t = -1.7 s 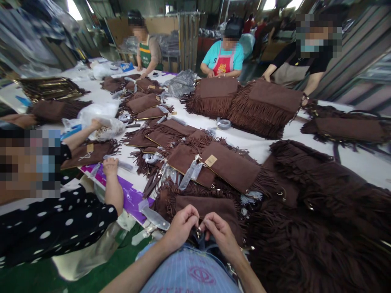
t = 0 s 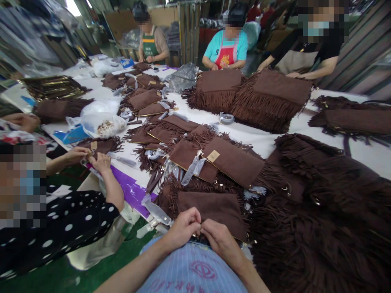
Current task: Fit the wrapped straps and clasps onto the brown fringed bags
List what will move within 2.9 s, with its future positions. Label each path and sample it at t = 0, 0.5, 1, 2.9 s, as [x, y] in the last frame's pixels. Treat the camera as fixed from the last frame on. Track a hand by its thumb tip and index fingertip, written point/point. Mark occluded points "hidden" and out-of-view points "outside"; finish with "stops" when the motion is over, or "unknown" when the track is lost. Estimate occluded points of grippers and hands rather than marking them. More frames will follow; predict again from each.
coiled wrapped strap with clasp: [199, 239] [204, 235] [216, 234] hidden
left hand: [200, 228]/[199, 224] [211, 220]/[210, 216] [194, 224]/[199, 216] [176, 219]/[182, 220]
right hand: [201, 229]/[199, 239] [206, 231]/[202, 227] [223, 222]/[215, 222] unknown

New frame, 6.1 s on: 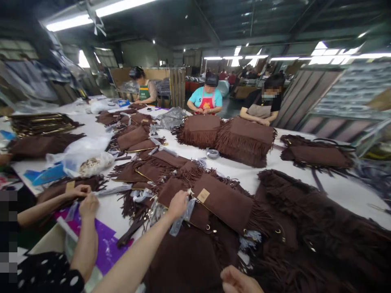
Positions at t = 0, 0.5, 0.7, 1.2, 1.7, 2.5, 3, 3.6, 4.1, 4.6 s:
brown fringed bag with tag: [225, 202] [225, 202] [224, 202] [225, 218] [193, 252] [196, 261] [196, 263] [190, 251] [186, 255] [187, 256]
left hand: [185, 201]/[190, 197] [192, 195]/[193, 195] [193, 199]/[199, 189] [200, 232]/[204, 225] [184, 291]/[180, 287] outside [186, 291]/[180, 291] [159, 266]/[156, 274] [156, 281]/[154, 280] [157, 277]/[158, 278]

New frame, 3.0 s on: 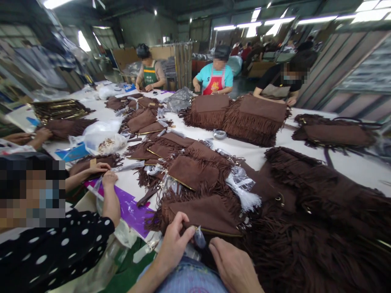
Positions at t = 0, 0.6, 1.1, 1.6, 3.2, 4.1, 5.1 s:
brown fringed bag with tag: [202, 215] [197, 209] [194, 213] [194, 213] hidden hidden [176, 213]
coiled wrapped strap with clasp: [238, 174] [238, 174] [238, 174] [238, 174] [238, 174] [234, 159] [197, 217]
left hand: [194, 228]/[189, 228] [172, 214]/[170, 220] [170, 228]/[169, 228] [170, 226]/[171, 227] [233, 184]/[239, 176] [223, 163]/[223, 150] [192, 203]/[195, 190]
right hand: [212, 246]/[210, 252] [243, 235]/[244, 241] [256, 214]/[256, 218] [277, 216]/[276, 223] [269, 172]/[266, 181] [239, 137]/[248, 145] [196, 202]/[204, 214]

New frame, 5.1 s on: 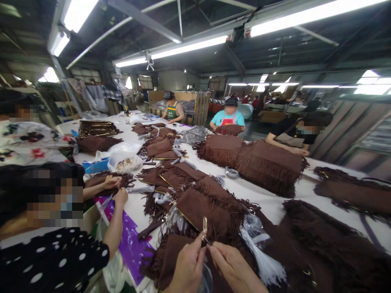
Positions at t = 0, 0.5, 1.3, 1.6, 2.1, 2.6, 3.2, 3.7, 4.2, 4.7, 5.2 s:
brown fringed bag with tag: [177, 254] [177, 254] [177, 254] [177, 254] [204, 267] [212, 264] [212, 268] stops
coiled wrapped strap with clasp: [206, 269] [217, 279] outside outside hidden hidden hidden hidden hidden hidden hidden
left hand: [204, 248]/[207, 232] [217, 263]/[226, 251] [237, 270]/[238, 287] [229, 260]/[231, 273] [183, 278]/[186, 280] [186, 252]/[184, 254] [186, 259]/[185, 258] [186, 261]/[185, 259] [183, 263]/[184, 255] [182, 262]/[186, 254] [183, 270]/[185, 280]
right hand: [210, 247]/[217, 265] [217, 253]/[223, 273] [239, 283]/[232, 274] [231, 290]/outside outside [198, 278]/[201, 292] [196, 286]/outside [191, 282]/[186, 277] [188, 281]/[181, 280] [189, 280]/[186, 289] [191, 283]/[187, 289]

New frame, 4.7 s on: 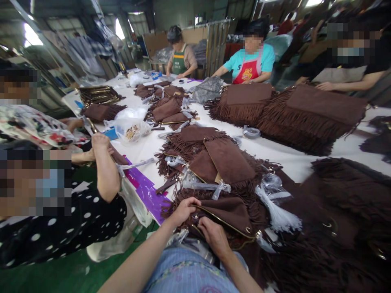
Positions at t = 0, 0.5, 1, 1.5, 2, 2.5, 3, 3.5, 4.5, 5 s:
coiled wrapped strap with clasp: hidden hidden [227, 266] [222, 263] [226, 260] [216, 256] [214, 258] stops
left hand: [195, 212]/[198, 206] [196, 218]/[198, 224] [211, 237]/[212, 247] [212, 237]/[209, 241] [209, 235]/[208, 239] [207, 236]/[208, 243] [209, 237]/[203, 237] [208, 243]/[206, 216] [208, 241]/[208, 245] [209, 237]/[208, 244]
right hand: [202, 224]/[199, 229] [204, 226]/[200, 230] [221, 215]/[216, 213] [215, 215]/[211, 215] [227, 216]/[220, 218] [215, 224]/[212, 223] [215, 233]/[217, 230] [213, 236]/[213, 239] [211, 236]/[210, 243] [212, 236]/[212, 239]

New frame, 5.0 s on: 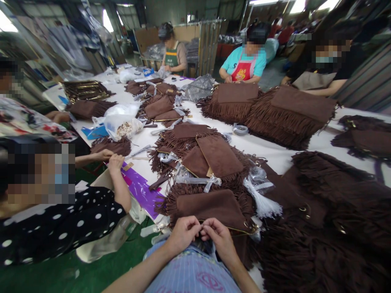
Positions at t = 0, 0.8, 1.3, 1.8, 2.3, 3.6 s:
coiled wrapped strap with clasp: [205, 246] [206, 245] [220, 251] [224, 249] hidden hidden
left hand: [201, 227]/[200, 234] [199, 227]/[199, 235] [196, 231]/[203, 222] [199, 217]/[203, 221] [184, 215]/[188, 218] [181, 203]/[181, 202]
right hand: [203, 225]/[204, 228] [202, 225]/[202, 230] [232, 249]/[235, 247] [231, 248]/[235, 251] [224, 223]/[227, 215] [263, 238]/[247, 223]

